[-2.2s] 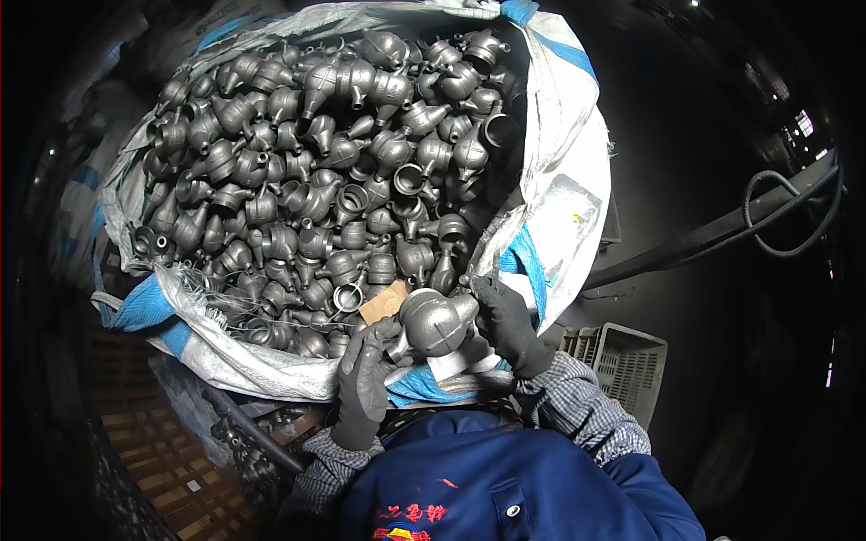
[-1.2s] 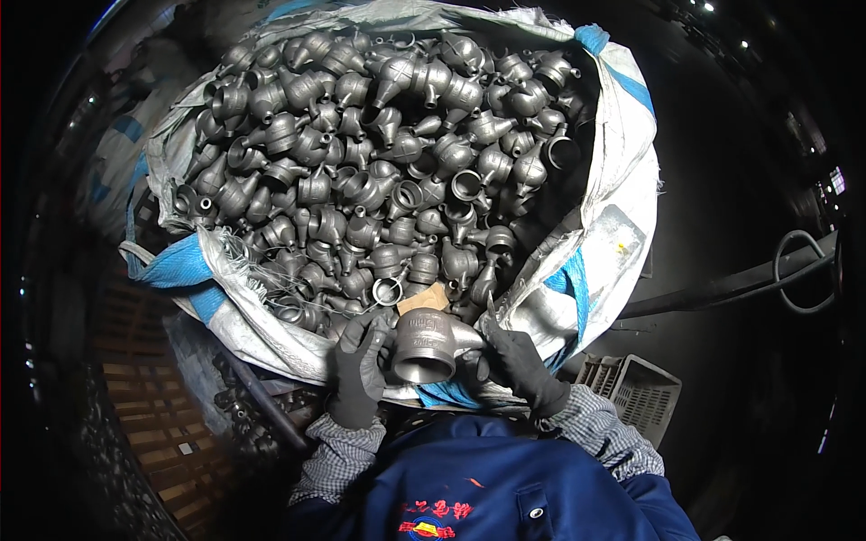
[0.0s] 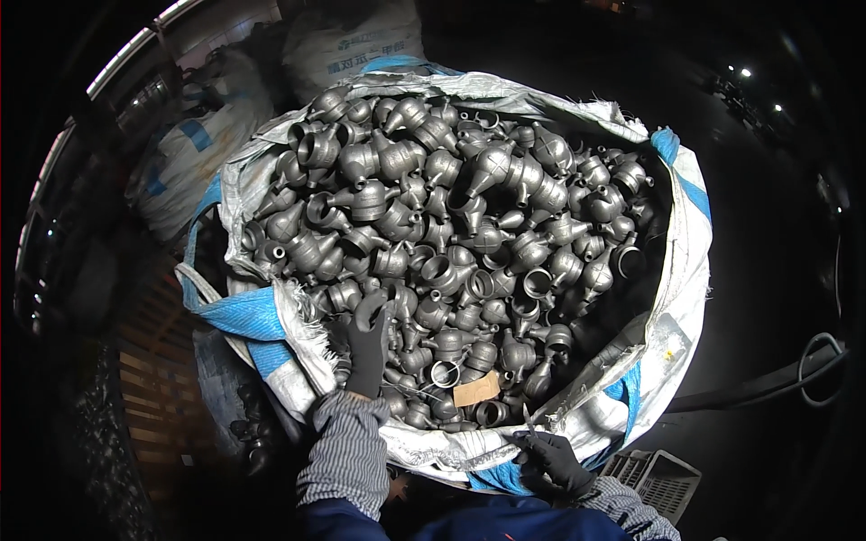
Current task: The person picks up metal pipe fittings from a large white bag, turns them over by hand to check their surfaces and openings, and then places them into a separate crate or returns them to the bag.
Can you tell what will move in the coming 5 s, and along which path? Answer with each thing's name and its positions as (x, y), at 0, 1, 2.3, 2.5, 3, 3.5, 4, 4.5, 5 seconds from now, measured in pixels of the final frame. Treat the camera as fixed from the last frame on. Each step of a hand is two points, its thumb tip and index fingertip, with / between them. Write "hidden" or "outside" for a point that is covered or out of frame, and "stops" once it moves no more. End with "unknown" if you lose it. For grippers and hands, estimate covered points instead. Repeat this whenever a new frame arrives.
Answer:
gray metal pipe fitting: hidden (483, 397) (544, 427) (539, 428) (516, 436) (501, 435) (467, 429) (244, 444) hidden
thin metal scraper blade: (528, 421) (552, 365) (602, 408) (597, 419) (581, 422) (569, 423) (541, 424) (537, 418) (525, 414)
left hand: (387, 311)/(380, 295) (446, 391)/(455, 380) (499, 427)/(500, 397) (490, 420)/(492, 396) (469, 409)/(480, 403) (457, 404)/(466, 398) (420, 409)/(431, 401) (250, 455)/(254, 446) (384, 333)/(378, 314)
right hand: (529, 437)/(521, 451) (544, 387)/(533, 375) (591, 419)/(576, 430) (585, 429)/(572, 420) (566, 438)/(553, 432) (556, 440)/(544, 430) (530, 444)/(516, 438) (530, 435)/(518, 436) (519, 435)/(507, 436)

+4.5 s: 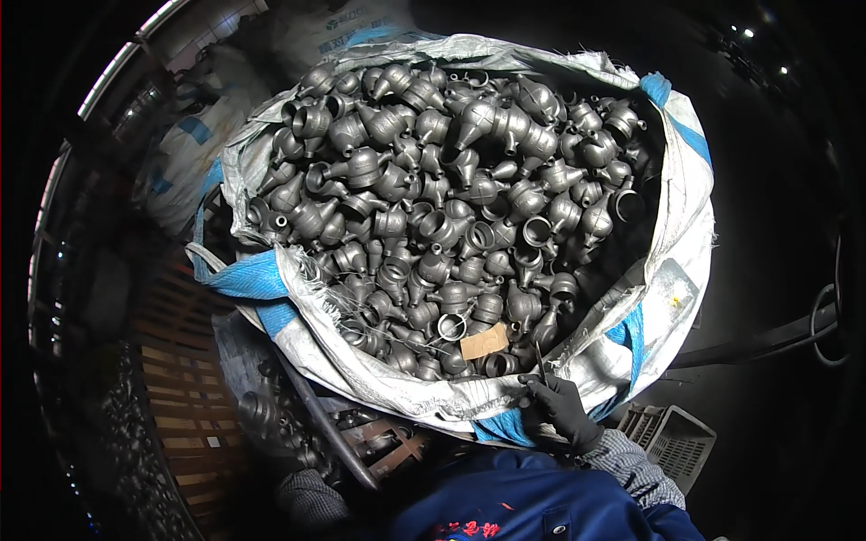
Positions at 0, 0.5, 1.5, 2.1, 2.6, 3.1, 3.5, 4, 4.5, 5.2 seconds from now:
gray metal pipe fitting: hidden hidden hidden (420, 310) (416, 330) (539, 352) (537, 386) (520, 360) (528, 362) (531, 366)
thin metal scraper blade: (539, 364) (526, 361) (548, 381) (537, 343) (567, 324) (598, 302) (590, 330) (568, 390) (587, 372) (588, 365)
tangle of frayed white bag strands: hidden hidden (393, 347) (420, 332) (401, 357) (356, 276) stops
left hand: (267, 422)/(270, 413) (381, 283)/(376, 266) (352, 324)/(346, 305) (393, 334)/(394, 296) (379, 360)/(388, 323) (397, 341)/(385, 309) (517, 351)/(567, 367) (484, 342)/(508, 336) (493, 346)/(494, 331) (492, 357)/(493, 342)
right hand: (531, 382)/(520, 384) (521, 382)/(509, 383) (539, 397)/(530, 406) (535, 363)/(516, 367) (456, 307)/(442, 330) (571, 332)/(568, 329) (570, 351)/(562, 341) (545, 411)/(547, 379) (562, 396)/(559, 380) (571, 383)/(560, 373)

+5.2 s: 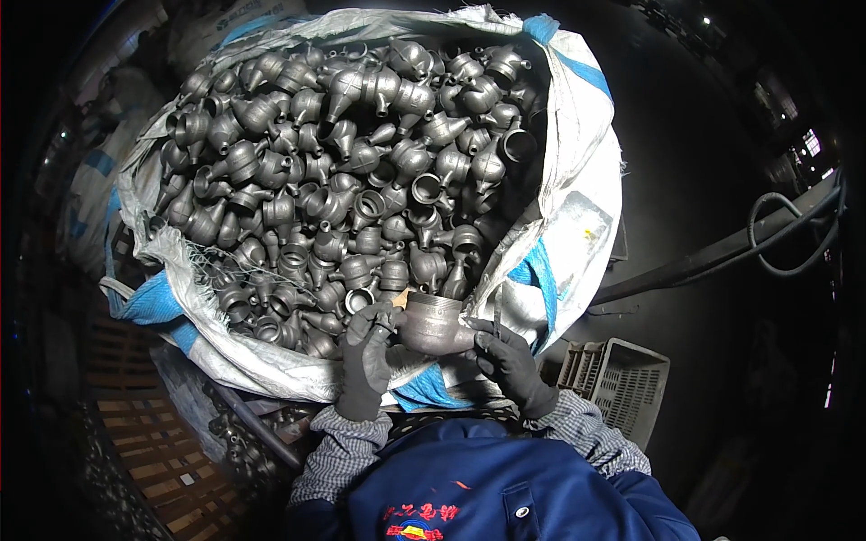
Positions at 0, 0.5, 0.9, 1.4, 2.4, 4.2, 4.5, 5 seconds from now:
gray metal pipe fitting: (433, 325) (430, 323) (428, 330) (410, 330) (378, 357) hidden hidden hidden
thin metal scraper blade: (497, 312) (493, 318) (491, 313) (473, 320) (432, 320) (436, 367) (469, 345) (472, 324)
left hand: (388, 322)/(386, 307) (390, 324)/(386, 305) (386, 326)/(386, 308) (360, 330)/(367, 306) (339, 345)/(335, 326) (373, 370)/(352, 339) (382, 330)/(365, 302) (373, 285)/(421, 277)
right hand: (481, 335)/(469, 326) (481, 330)/(466, 331) (475, 343)/(470, 349) (458, 345)/(447, 324) (435, 333)/(423, 379) (438, 375)/(429, 366) (467, 357)/(458, 354) (450, 348)/(452, 318)

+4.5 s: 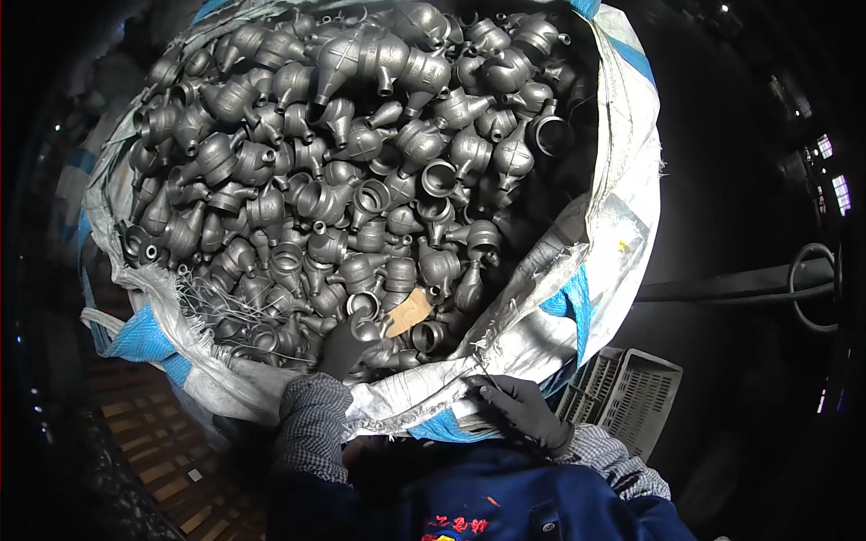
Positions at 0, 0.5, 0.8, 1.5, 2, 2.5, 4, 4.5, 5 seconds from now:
gray metal pipe fitting: hidden (425, 329) (453, 354) (538, 351) (475, 353) (465, 360) (462, 366) (451, 368) (447, 367)
thin metal scraper blade: (486, 375) (494, 368) (501, 387) (548, 386) (581, 384) (545, 408) (525, 379) (489, 396) (499, 390)
left hand: (385, 344)/(365, 310) (375, 323)/(432, 307) (397, 342)/(453, 329) (451, 362)/(473, 334) (446, 332)/(494, 334) (435, 335)/(488, 324) (414, 348)/(455, 325) (414, 361)/(446, 339) (406, 360)/(436, 338)
right hand: (484, 391)/(474, 383) (470, 400)/(470, 359) (479, 413)/(494, 364) (574, 391)/(576, 367) (560, 411)/(543, 389) (524, 432)/(514, 404) (525, 418)/(533, 366) (524, 427)/(515, 403) (534, 424)/(528, 400)

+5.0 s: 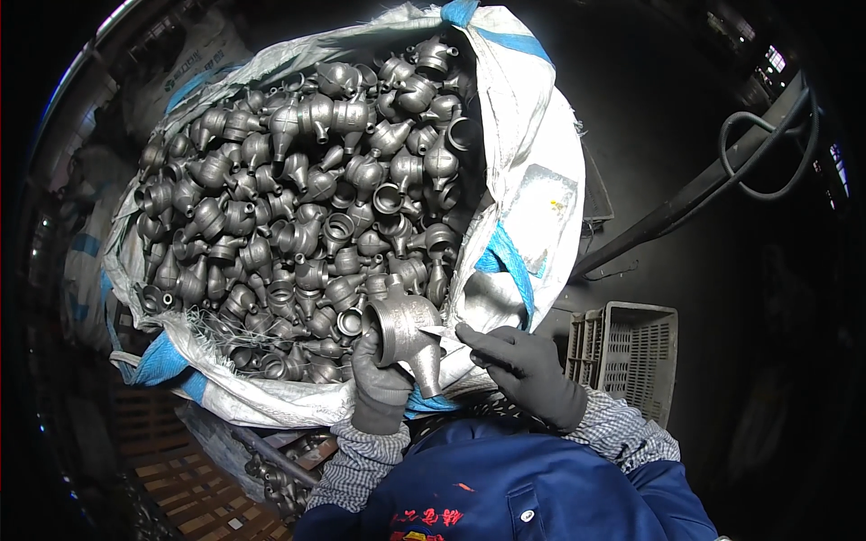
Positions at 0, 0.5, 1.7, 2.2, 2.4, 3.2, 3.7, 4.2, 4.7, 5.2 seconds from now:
gray metal pipe fitting: (407, 331) (410, 335) (418, 339) (418, 338) (414, 341) (403, 323) (384, 336) (364, 365) (236, 478) hidden
thin metal scraper blade: (437, 330) (434, 338) (444, 297) (447, 300) (428, 301) (464, 336) (445, 324) (419, 320) (440, 332) (431, 334)
left hand: (370, 329)/(395, 309) (372, 328)/(393, 311) (381, 334)/(412, 316) (393, 341)/(409, 323) (383, 339)/(408, 320) (336, 331)/(346, 299) (342, 333)/(342, 314) (322, 363)/(319, 356) (232, 487)/(236, 476) (170, 356)/(160, 345)
right hand: (484, 362)/(462, 332) (483, 371)/(456, 338) (451, 362)/(463, 294) (438, 335)/(444, 305) (437, 360)/(441, 301) (444, 359)/(429, 337) (435, 345)/(421, 338) (424, 342)/(415, 365) (440, 360)/(432, 362) (431, 353)/(423, 364)

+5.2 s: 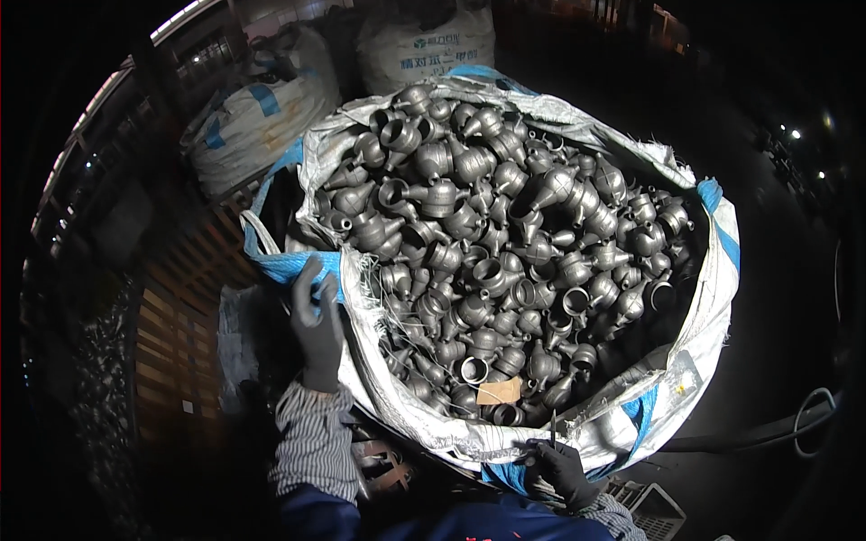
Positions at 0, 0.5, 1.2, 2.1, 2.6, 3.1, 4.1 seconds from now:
thin metal scraper blade: (552, 430) (549, 421) (554, 413) (553, 416) (556, 416) (550, 415) (536, 411)
tangle of frayed white bag strands: (399, 318) (371, 337) (287, 352) (302, 345) (310, 342) (310, 342) hidden
left hand: (329, 283)/(323, 263) (375, 314)/(360, 301) (298, 374)/(294, 363) (293, 312)/(271, 282) (392, 290)/(379, 272) (388, 295)/(378, 280) (486, 382)/(491, 360)
right hand: (542, 445)/(527, 448) (542, 434)/(529, 441) (543, 432)/(532, 441) (540, 432)/(530, 435) (527, 404)/(519, 407) (528, 395)/(522, 397) (514, 432)/(516, 404)

